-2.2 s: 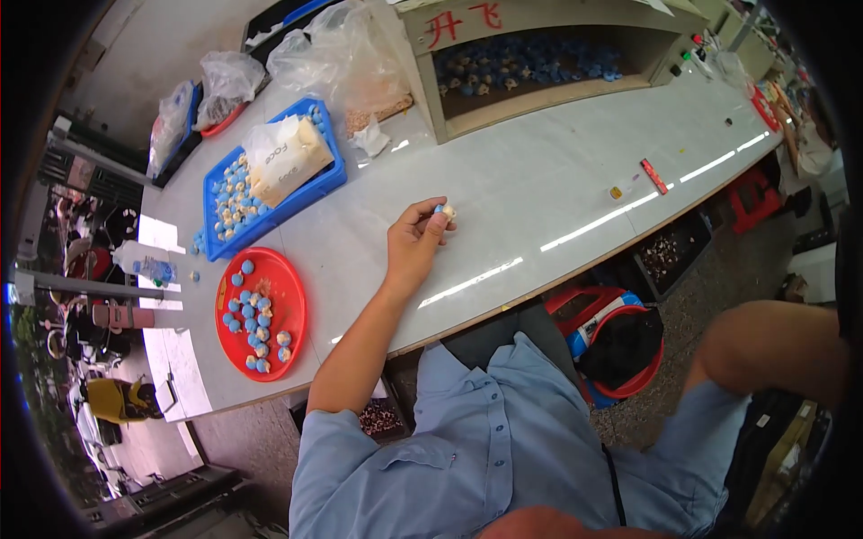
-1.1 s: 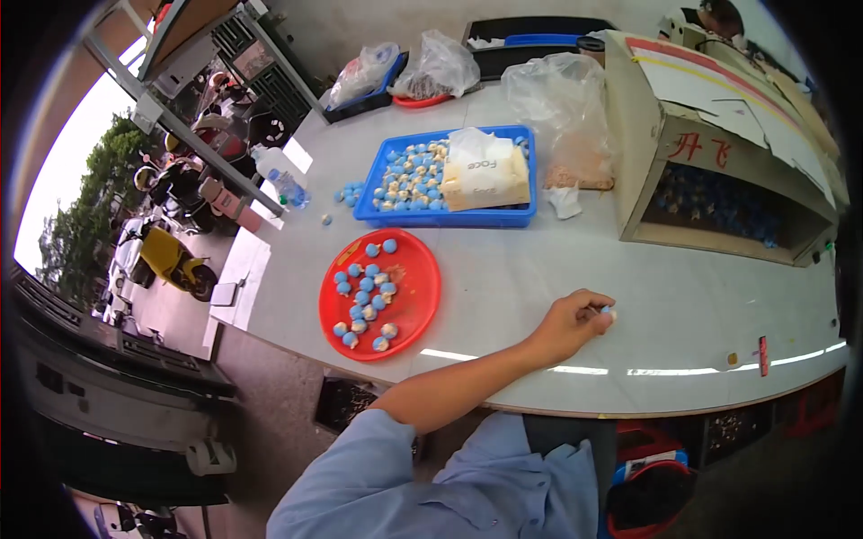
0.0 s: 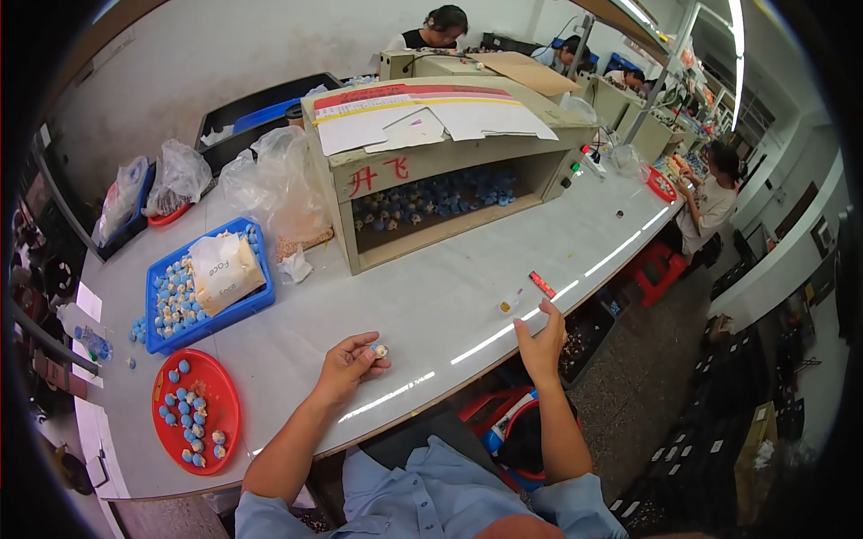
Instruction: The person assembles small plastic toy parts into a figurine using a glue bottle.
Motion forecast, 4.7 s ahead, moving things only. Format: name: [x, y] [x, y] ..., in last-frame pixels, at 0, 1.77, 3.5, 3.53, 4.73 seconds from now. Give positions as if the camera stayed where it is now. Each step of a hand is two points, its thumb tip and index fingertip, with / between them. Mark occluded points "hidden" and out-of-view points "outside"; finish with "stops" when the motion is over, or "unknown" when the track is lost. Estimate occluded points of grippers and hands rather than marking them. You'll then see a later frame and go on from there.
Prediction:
small translucent glue bottle: [510, 303] [410, 364] [404, 376] [404, 376] [437, 337]
left hand: [371, 347]/[377, 339] [375, 363]/[381, 360] [371, 363]/[370, 357] stops
right hand: [523, 319]/[546, 301] [404, 368]/[405, 352] [395, 381]/[397, 366] [395, 381]/[397, 366] [434, 352]/[440, 331]

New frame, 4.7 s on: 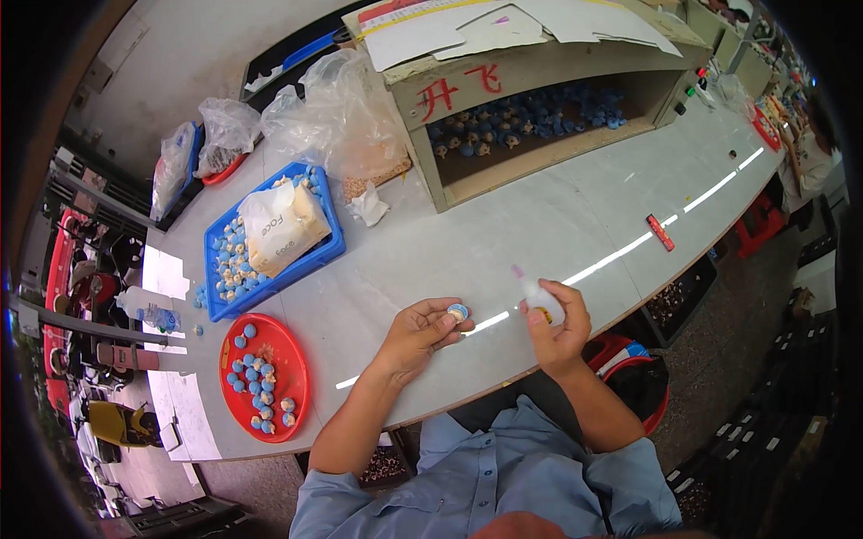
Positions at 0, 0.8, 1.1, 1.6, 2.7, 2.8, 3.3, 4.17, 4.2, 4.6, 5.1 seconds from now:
small cream doll head with blue hair: [457, 313] [469, 310] [468, 315] [475, 317] [456, 300] [459, 300] [453, 295] [453, 300] [454, 301] [474, 317] [472, 323]
small translucent glue bottle: [541, 300] [625, 244] stops
blue plastic hair piece: hidden hidden hidden hidden hidden hidden [514, 282] [504, 277] [505, 280] [497, 317] [480, 322]
left hand: [454, 313]/[459, 300] [464, 313]/[473, 300] [466, 317]/[471, 305] [455, 306]/[472, 308] [438, 299]/[454, 294] [442, 297]/[460, 292] [442, 292]/[456, 290] [439, 296]/[451, 295] [439, 296]/[451, 295] [463, 311]/[475, 308] [463, 317]/[474, 315]
right hand: [534, 311]/[543, 285] [648, 249]/[669, 236] [485, 335]/[491, 311] [488, 320]/[489, 309] [569, 139]/[574, 138] [574, 140]/[579, 136] [521, 270]/[520, 262] [508, 288]/[504, 271] [510, 289]/[505, 272] [500, 327]/[497, 301] [489, 330]/[483, 311]

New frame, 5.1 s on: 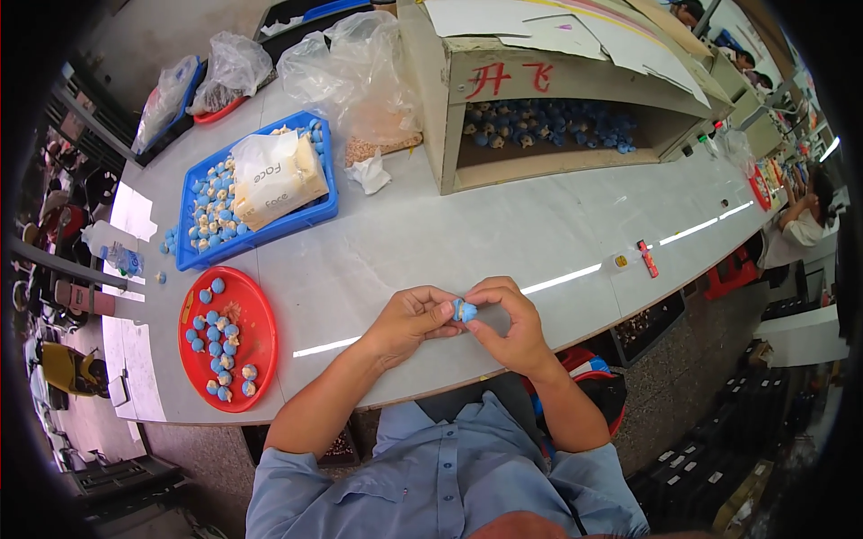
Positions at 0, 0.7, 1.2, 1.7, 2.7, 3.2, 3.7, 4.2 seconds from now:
small cream doll head with blue hair: [460, 311] [458, 312] [457, 313] [456, 311] [463, 321] [467, 317] [467, 334] [472, 336]
blue plastic hair piece: [468, 311] [465, 312] [463, 313] [460, 312] [466, 321] [469, 316] [468, 333] [473, 335]
left hand: [452, 304]/[461, 304] [453, 306]/[459, 305] [453, 307]/[457, 306] [452, 307]/[455, 305] [457, 310]/[466, 308] [460, 321]/[467, 308] [465, 342]/[465, 320] [471, 346]/[468, 327]
right hand: [476, 321]/[475, 301] [471, 323]/[473, 302] [472, 322]/[472, 304] [469, 321]/[471, 304] [461, 332]/[474, 307] [469, 326]/[475, 303] [474, 334]/[475, 318] [478, 337]/[480, 324]

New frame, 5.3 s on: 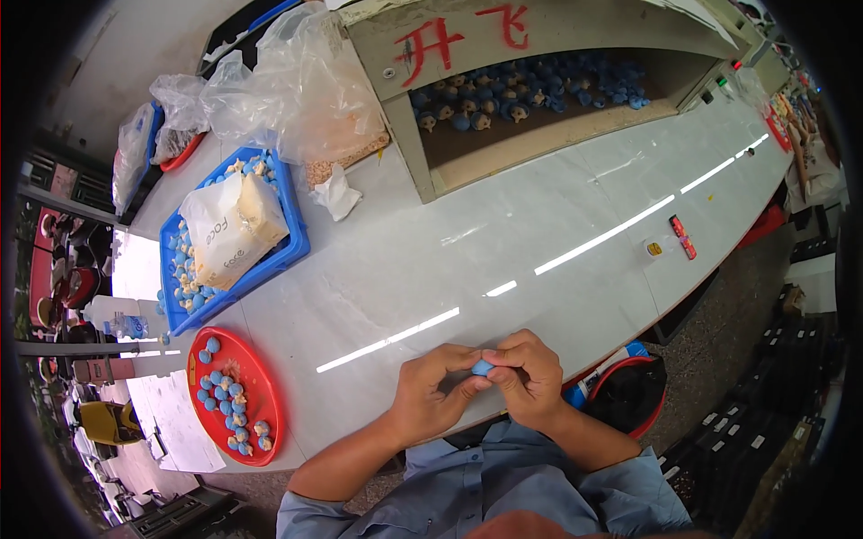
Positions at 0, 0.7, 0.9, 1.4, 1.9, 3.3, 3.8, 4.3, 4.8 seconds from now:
left hand: [483, 379]/[477, 355] [496, 378]/[488, 357] [498, 377]/[491, 357] [492, 370]/[483, 356] [488, 367]/[481, 352] [485, 365]/[479, 350] [484, 365]/[478, 349] [483, 364]/[477, 349] [477, 360]/[473, 344]
right hand: [488, 369]/[490, 356] [494, 367]/[498, 360] [497, 363]/[501, 357] [494, 361]/[493, 353] [491, 357]/[492, 352] [491, 355]/[489, 352] [489, 354]/[488, 350] stops

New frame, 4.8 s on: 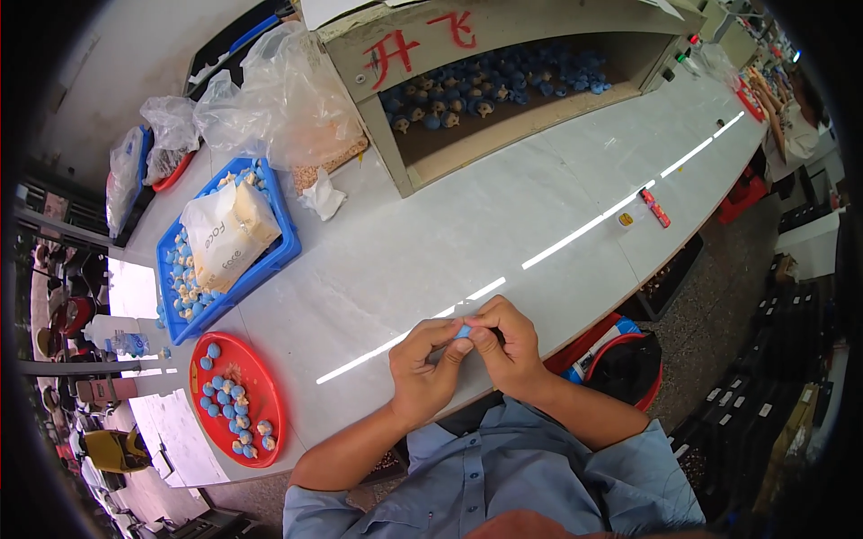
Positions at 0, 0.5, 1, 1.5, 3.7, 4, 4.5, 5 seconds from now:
small cream doll head with blue hair: [462, 333] [456, 326] [457, 322] [465, 329] [470, 325] [472, 320] [476, 318] [481, 324]
blue plastic hair piece: [464, 331] [457, 325] [461, 321] [468, 327] [474, 323] [475, 319] [479, 317] [483, 322]
left hand: [466, 340]/[460, 325] [454, 336]/[450, 316] [447, 324]/[449, 307] [461, 328]/[464, 314] [467, 323]/[469, 312] [463, 319]/[467, 309] [464, 313]/[470, 306] [469, 321]/[476, 310]
right hand: [472, 328]/[472, 323] [470, 333]/[464, 312] [473, 322]/[466, 309] [479, 327]/[473, 323] [481, 320]/[481, 317] [484, 321]/[482, 311] [483, 325]/[481, 305] [483, 336]/[489, 308]

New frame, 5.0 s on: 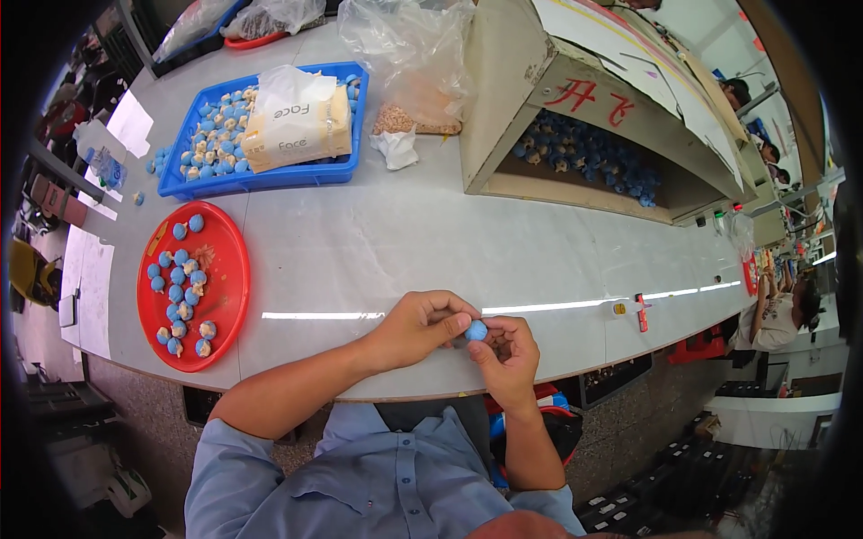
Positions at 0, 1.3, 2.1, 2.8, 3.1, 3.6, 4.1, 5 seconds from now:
small cream doll head with blue hair: [475, 331] [469, 329] [461, 324] [457, 320] [457, 320] [458, 318] [459, 317] [446, 313]
blue plastic hair piece: [477, 330] [471, 328] [463, 325] [460, 321] [460, 322] [461, 319] [462, 319] [449, 315]
left hand: [470, 323]/[476, 318] [465, 337]/[473, 320] [454, 325]/[456, 313] [452, 315]/[456, 306] [454, 316]/[457, 306] [458, 314]/[458, 307] [457, 313]/[457, 306] [447, 311]/[446, 305]
right hand: [470, 343]/[486, 321] [476, 337]/[478, 323] [477, 328]/[475, 314] [468, 324]/[467, 314] [468, 324]/[467, 317] [469, 322]/[469, 317] [468, 320]/[468, 315] [458, 316]/[460, 312]

